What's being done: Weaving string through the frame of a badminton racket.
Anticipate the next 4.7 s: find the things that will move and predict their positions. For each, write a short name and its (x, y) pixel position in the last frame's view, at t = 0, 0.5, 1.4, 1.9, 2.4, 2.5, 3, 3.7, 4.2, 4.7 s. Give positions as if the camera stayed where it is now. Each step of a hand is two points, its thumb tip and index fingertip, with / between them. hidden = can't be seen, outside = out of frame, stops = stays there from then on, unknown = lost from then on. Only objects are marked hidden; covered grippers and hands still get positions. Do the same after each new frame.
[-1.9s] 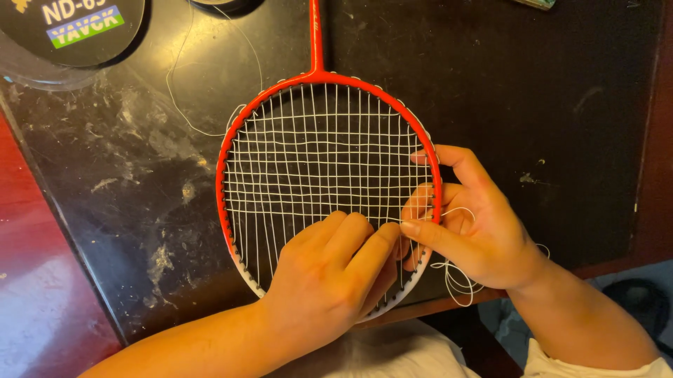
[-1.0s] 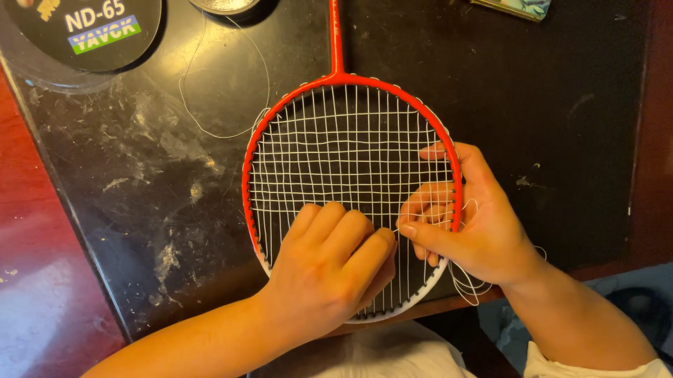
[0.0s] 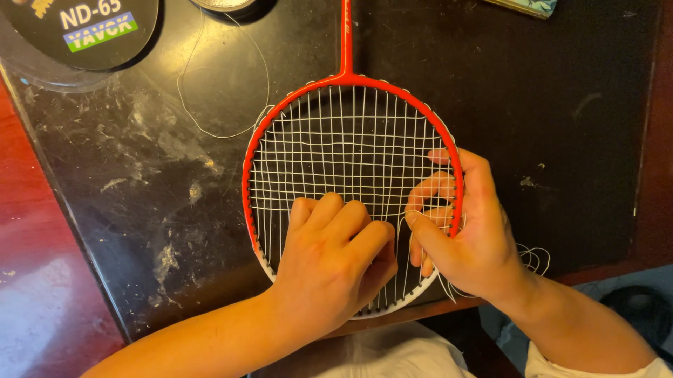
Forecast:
white racket string: (404, 216) (401, 212) (404, 215) (404, 213) (398, 219) (397, 219) (397, 226) (395, 230) (395, 222) (398, 220)
left hand: (390, 258)/(381, 246) (393, 247)/(394, 219) (400, 243)/(397, 220) (396, 249)/(400, 221) (398, 250)/(391, 231) (399, 251)/(395, 229) (394, 246)/(383, 243) (373, 262)/(367, 247) (387, 271)/(381, 250) (384, 276)/(369, 262)
right hand: (414, 218)/(435, 156) (409, 218)/(430, 155) (411, 220)/(425, 155) (411, 220)/(429, 155) (411, 218)/(427, 157) (412, 218)/(426, 156) (411, 220)/(424, 162) (411, 234)/(425, 162) (405, 223)/(428, 167) (406, 220)/(428, 168)

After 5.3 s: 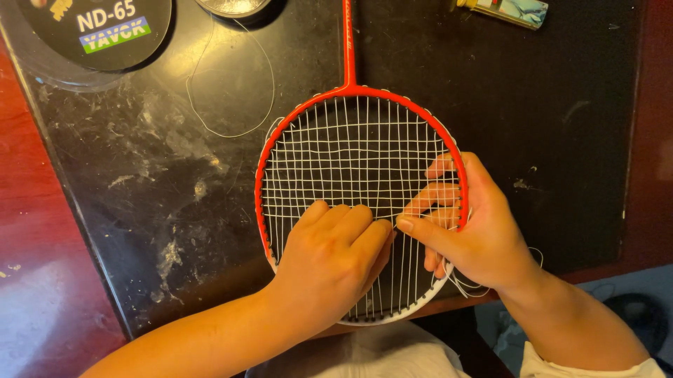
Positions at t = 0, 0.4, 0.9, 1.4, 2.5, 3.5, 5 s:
white racket string: (396, 219) (398, 233) (400, 213) (373, 232) (384, 215) (384, 215) (381, 226)
left hand: (391, 244)/(375, 243) (372, 260)/(356, 253) (365, 250)/(353, 240) (355, 247)/(347, 241) (372, 251)/(361, 250) (366, 251)/(359, 241) (349, 242)/(347, 226)
right hand: (408, 222)/(428, 174) (416, 224)/(430, 171) (431, 209)/(446, 145) (389, 240)/(382, 226) (395, 218)/(400, 212) (394, 217)/(402, 216) (385, 245)/(374, 209)

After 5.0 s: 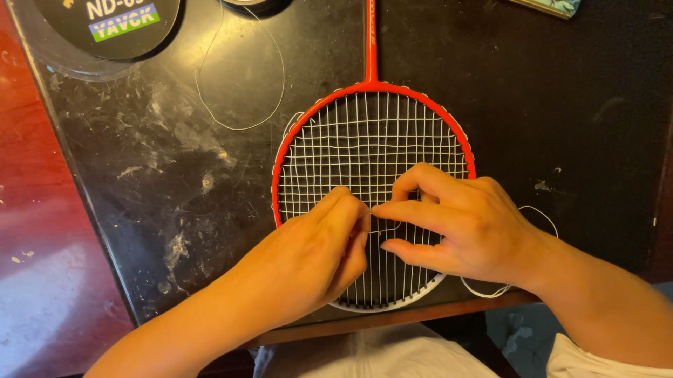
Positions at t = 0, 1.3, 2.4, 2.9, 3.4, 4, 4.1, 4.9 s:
red and white badminton racket: (374, 194) (374, 195) (378, 194) (379, 194) (384, 196) (399, 192) stops
white racket string: (391, 228) (380, 229) (387, 229) (388, 227) (371, 230) (393, 221) (400, 222) (391, 220)
left hand: (358, 244)/(355, 227) (354, 242)/(353, 228) (369, 242)/(356, 236) (360, 247)/(355, 237) (359, 237)/(357, 226) (373, 256)/(361, 240) (364, 257)/(357, 246) (377, 242)/(365, 232)
right hand: (395, 248)/(385, 210) (392, 233)/(392, 225) (400, 237)/(409, 234) (396, 236)/(401, 225) (382, 240)/(378, 220) (415, 226)/(406, 209) (419, 227)/(410, 212) (403, 222)/(409, 221)

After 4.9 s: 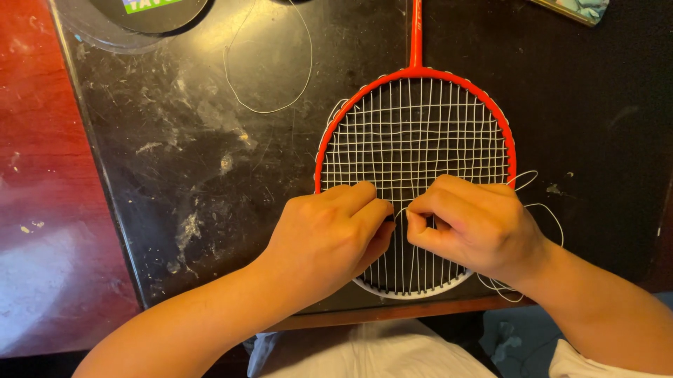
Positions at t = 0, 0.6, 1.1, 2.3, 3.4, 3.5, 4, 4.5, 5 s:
red and white badminton racket: (415, 182) (413, 181) (412, 181) (414, 180) (416, 185) (418, 186) (418, 184) (416, 181) (432, 185)
white racket string: (404, 210) (406, 211) (401, 211) (403, 210) (395, 226) (395, 228) (390, 219) stops
left hand: (388, 231)/(378, 220) (381, 231)/(365, 226) (381, 230)/(371, 221) (380, 234)/(376, 229) (368, 235)/(369, 229) (370, 231)/(366, 221) (369, 229)/(352, 225) (357, 238)/(354, 232) (363, 220)/(357, 213)
right hand: (415, 213)/(422, 211) (419, 211)/(426, 209) (413, 212)/(426, 215) (411, 214)/(425, 214) (411, 236)/(408, 226) (407, 234)/(406, 224) (403, 224)/(410, 222) (396, 223)/(401, 217) (394, 235)/(385, 200)

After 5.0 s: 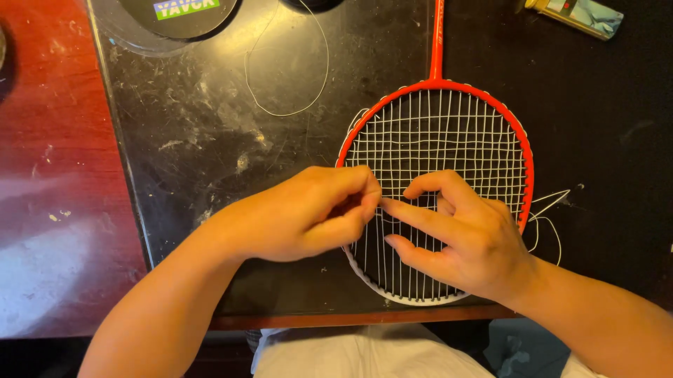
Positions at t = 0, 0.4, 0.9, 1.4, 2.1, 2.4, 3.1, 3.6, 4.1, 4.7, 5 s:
red and white badminton racket: (434, 190) (440, 190) (439, 190) (437, 190) (438, 188) (445, 189) stops
left hand: (367, 220)/(362, 214) (372, 215)/(369, 212) (365, 219)/(361, 207) (363, 231)/(357, 220) (368, 229)/(362, 226) (371, 237)/(364, 226) (361, 219)/(359, 202) (368, 225)/(348, 205) (366, 230)/(357, 219) (366, 236)/(361, 227) (368, 219)/(367, 203)
right hand: (397, 238)/(390, 203) (401, 233)/(404, 214) (407, 223)/(409, 215) (413, 234)/(424, 238) (410, 232)/(419, 231) (407, 230)/(415, 223) (401, 227)/(397, 214) (401, 226)/(405, 221) (399, 225)/(406, 222) (400, 223)/(409, 222) (397, 233)/(397, 205)

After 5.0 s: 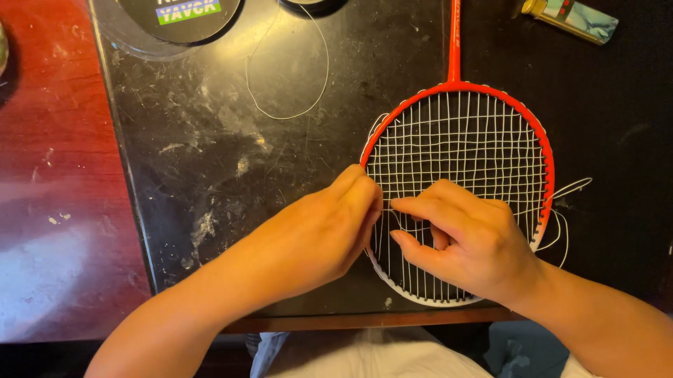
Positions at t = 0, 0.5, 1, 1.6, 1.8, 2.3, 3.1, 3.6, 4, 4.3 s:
red and white badminton racket: (456, 192) (475, 180) (469, 186) (470, 183) (469, 182) (467, 184) (469, 183) (476, 182) (477, 180) (477, 176)
white racket string: (391, 212) (393, 214) (426, 230) (390, 206) (387, 209) (396, 209) (399, 215) stops
left hand: (374, 222)/(373, 206) (377, 216)/(375, 205) (372, 228)/(365, 205) (371, 220)/(365, 207) (368, 221)/(362, 210) (364, 227)/(360, 214) (367, 224)/(360, 208) (368, 208)/(367, 183) (369, 217)/(359, 211) (371, 220)/(359, 215)
right hand: (402, 236)/(402, 207) (406, 222)/(403, 209) (419, 228)/(412, 213) (401, 216)/(399, 198) (400, 218)/(397, 198) (409, 213)/(409, 201) (413, 222)/(413, 218) (409, 225)/(415, 223) stops

